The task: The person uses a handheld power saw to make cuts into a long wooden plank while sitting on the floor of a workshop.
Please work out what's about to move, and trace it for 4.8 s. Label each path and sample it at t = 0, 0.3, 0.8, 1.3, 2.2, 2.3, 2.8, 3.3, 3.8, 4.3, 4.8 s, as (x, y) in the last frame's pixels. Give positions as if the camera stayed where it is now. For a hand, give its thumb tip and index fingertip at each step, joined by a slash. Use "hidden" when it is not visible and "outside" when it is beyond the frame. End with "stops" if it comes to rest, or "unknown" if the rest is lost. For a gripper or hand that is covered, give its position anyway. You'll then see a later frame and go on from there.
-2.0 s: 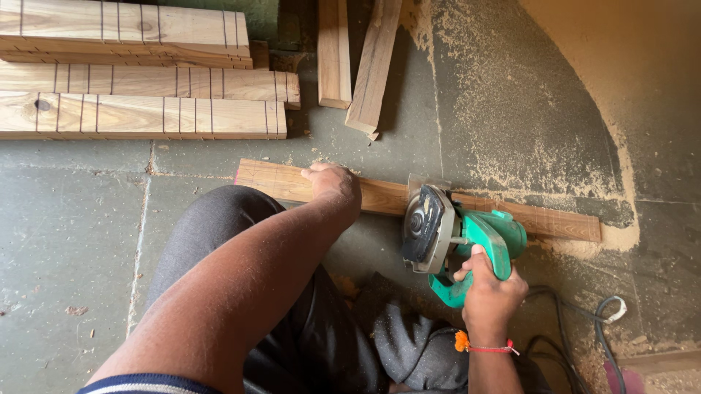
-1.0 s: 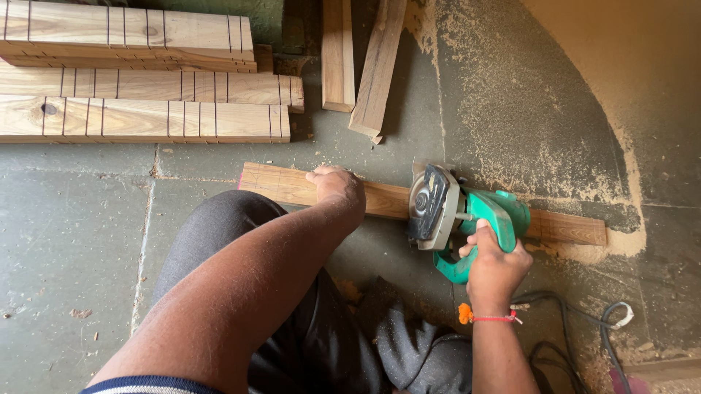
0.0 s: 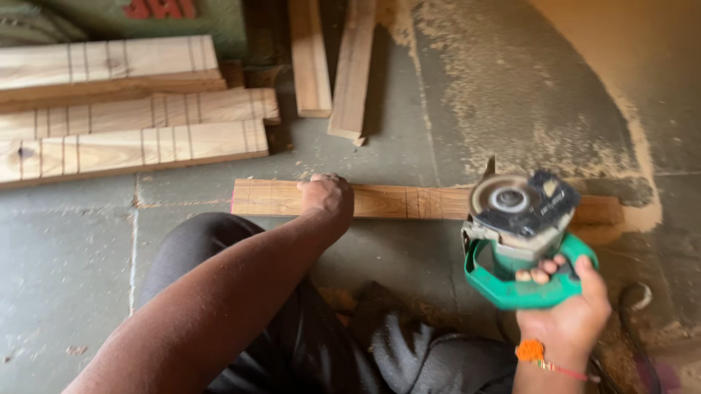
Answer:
green handheld power saw: (524, 239) (549, 274) (549, 273) (549, 268) (550, 277) (549, 276) (551, 276) (552, 272) (552, 274) (505, 269) (471, 262)
long wooden plank: (427, 202) (445, 207) (448, 207) (444, 205) (458, 208) (462, 210) (473, 212) (478, 213) (485, 214) (488, 217) (479, 220)
left hand: (337, 211)/(334, 185) (320, 213)/(319, 174) (305, 210)/(285, 169) (303, 219)/(290, 174) (318, 222)/(322, 183) (323, 224)/(328, 187) (337, 212)/(342, 177) (341, 206)/(351, 172) (331, 203)/(335, 173) (331, 203)/(331, 176) (338, 204)/(334, 172)
right hand: (586, 262)/(565, 265) (607, 311)/(585, 309) (608, 312)/(583, 304) (607, 303)/(585, 299) (616, 300)/(584, 295) (616, 300)/(585, 294) (618, 300)/(587, 294) (617, 294)/(590, 291) (632, 304)/(589, 298) (546, 282)/(532, 283) (486, 269)/(478, 273)

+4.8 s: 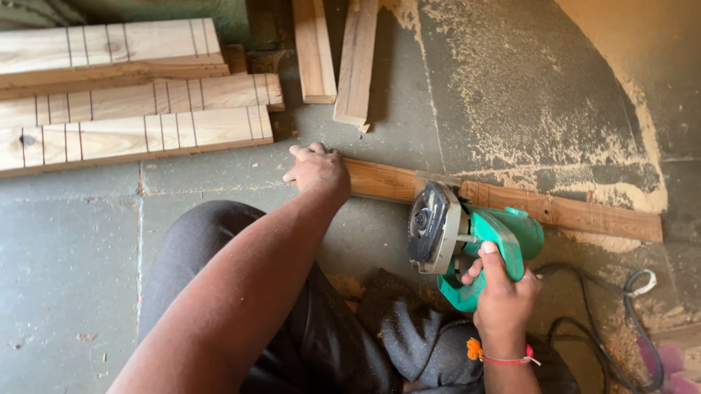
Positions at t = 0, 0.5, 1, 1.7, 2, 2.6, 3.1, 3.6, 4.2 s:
green handheld power saw: (471, 239) (461, 240) (459, 243) (465, 246) (465, 241) (464, 232) (465, 224) (466, 215) (466, 195)
long wooden plank: (478, 197) (464, 194) stops
left hand: (334, 184)/(328, 152) (333, 190)/(331, 150) (324, 200)/(330, 148) (333, 196)/(333, 152) (336, 197)/(334, 152) stops
right hand: (487, 245)/(478, 250) (479, 253)/(470, 257) (468, 254)/(456, 268) (480, 256)/(473, 260) (480, 251)/(473, 254) (481, 241)/(474, 245) (482, 233)/(476, 235) (484, 221)/(480, 222) (485, 198)/(480, 201)

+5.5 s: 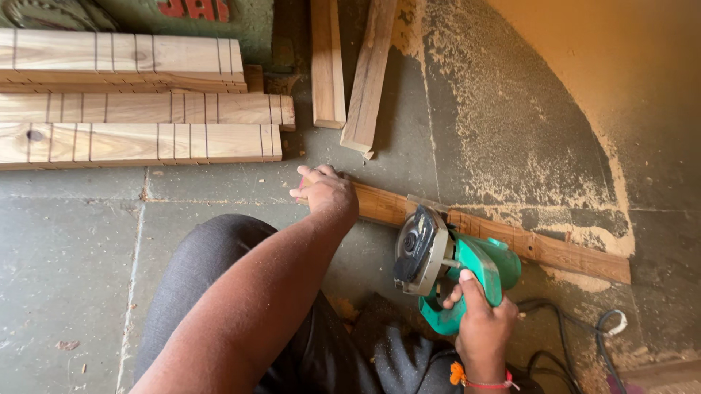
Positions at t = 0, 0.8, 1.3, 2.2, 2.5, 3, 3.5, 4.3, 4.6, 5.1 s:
green handheld power saw: (453, 263) (455, 187) (443, 265) (447, 182) (454, 240) (445, 257) (447, 251) (445, 231) (447, 222) (447, 190)
left hand: (337, 215)/(333, 176) (337, 212)/(331, 177) (340, 205)/(332, 178) (338, 208)/(337, 187) (351, 207)/(346, 188) stops
right hand: (466, 273)/(459, 274) (472, 184)/(470, 189) (464, 269)/(459, 270) (466, 178)/(464, 184) (481, 241)/(478, 242) (462, 268)/(455, 271) (463, 259)/(458, 262) (465, 234)/(461, 238) (465, 223)/(460, 228) (466, 186)/(463, 191)

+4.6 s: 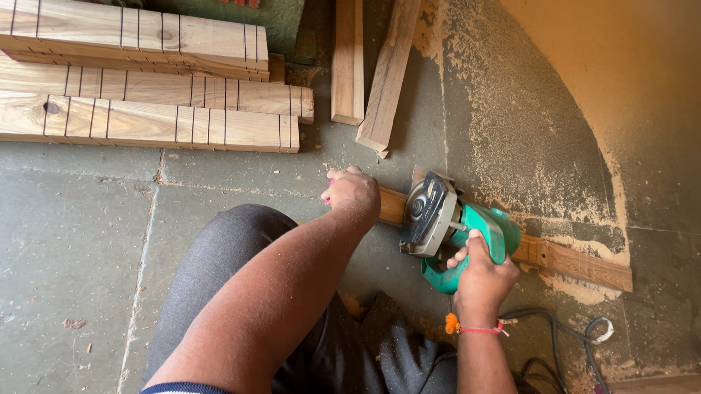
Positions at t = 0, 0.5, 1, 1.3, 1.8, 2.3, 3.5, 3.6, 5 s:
green handheld power saw: (458, 229) (461, 197) (489, 265) (496, 276) (504, 280) (465, 271) (457, 263) (457, 263) (459, 243)
long wooden plank: (479, 232) (483, 234) (489, 232) (501, 236) (523, 240) (516, 240) (503, 238) stops
left hand: (358, 215)/(354, 186) (360, 212)/(355, 186) (353, 202)/(344, 166) (345, 207)/(349, 177) (363, 208)/(369, 185) (368, 205)/(374, 187) (371, 217)/(376, 188) stops
right hand: (476, 231)/(471, 236) (480, 195)/(477, 199) (518, 265)/(513, 268) (516, 278)/(508, 279) (524, 287)/(519, 286) (484, 279)/(473, 286) (480, 274)/(471, 276) (479, 273)/(471, 275) (480, 250)/(474, 254)

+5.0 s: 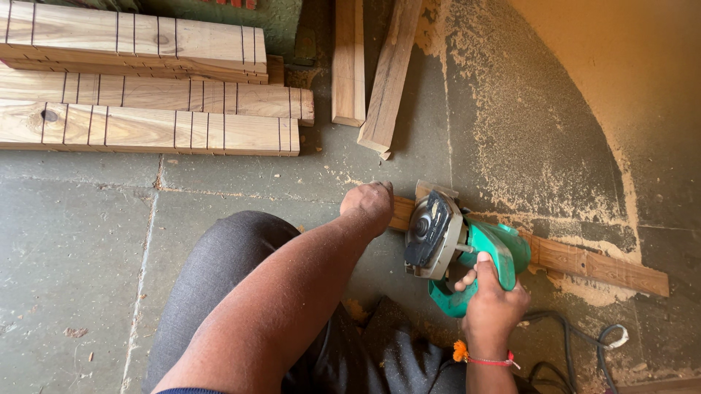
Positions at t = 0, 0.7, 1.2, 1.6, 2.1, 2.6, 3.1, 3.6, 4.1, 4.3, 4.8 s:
green handheld power saw: (463, 248) (465, 233) (470, 196) (473, 242) (454, 266) (454, 238) (460, 195) (537, 294) (534, 329) (526, 332) (525, 331)
long wooden plank: (509, 243) (510, 242) (513, 247) (508, 242) (508, 241) (507, 242) (506, 243) (521, 239) (532, 239) (516, 228) (521, 219)
left hand: (375, 223)/(377, 192) (374, 221)/(376, 192) (373, 221)/(378, 195) (372, 212)/(379, 194) (365, 215)/(375, 190) (364, 216)/(372, 192) (364, 209)/(373, 188) (369, 224)/(380, 189) (385, 218)/(360, 221) (368, 194)/(342, 220) (379, 232)/(372, 179)
right hand: (484, 256)/(478, 260) (486, 234)/(479, 241) (490, 193)/(486, 199) (499, 243)/(495, 244) (471, 278)/(461, 284) (470, 244)/(463, 248) (478, 193)/(475, 197) (595, 327)/(569, 324) (574, 376)/(563, 370) (561, 379)/(557, 375) (561, 383)/(560, 377)

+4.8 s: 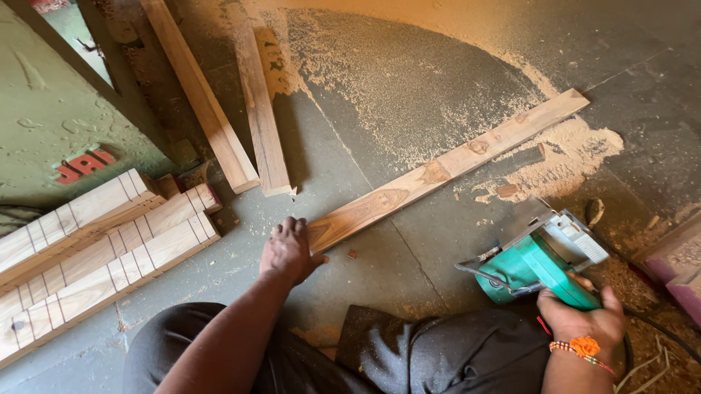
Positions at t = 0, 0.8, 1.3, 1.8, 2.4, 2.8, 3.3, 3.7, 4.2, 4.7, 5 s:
green handheld power saw: (538, 260) (527, 248) (522, 268) (545, 252) (546, 250) (535, 253) (435, 257) (408, 265) (412, 264) (409, 257) (408, 256)
long wooden plank: (438, 173) (342, 206) (370, 202) (239, 266) (168, 309) (153, 324) (150, 327) (159, 329) stops
left hand: (326, 258)/(299, 221) (274, 240)/(257, 221) (319, 235)/(307, 217) (299, 233)/(285, 212) (290, 251)/(278, 234) (295, 271)/(287, 240) (294, 273)/(291, 237) (300, 268)/(294, 247) (302, 274)/(291, 255) stops
right hand: (606, 290)/(594, 286) (580, 274)/(566, 270) (553, 249)/(536, 245) (615, 283)/(594, 275) (619, 286)/(600, 278) (608, 269)/(583, 271) (451, 256)/(446, 256) (430, 261)/(424, 269) (423, 264)/(423, 267) (422, 259)/(423, 262) (420, 258)/(421, 259)

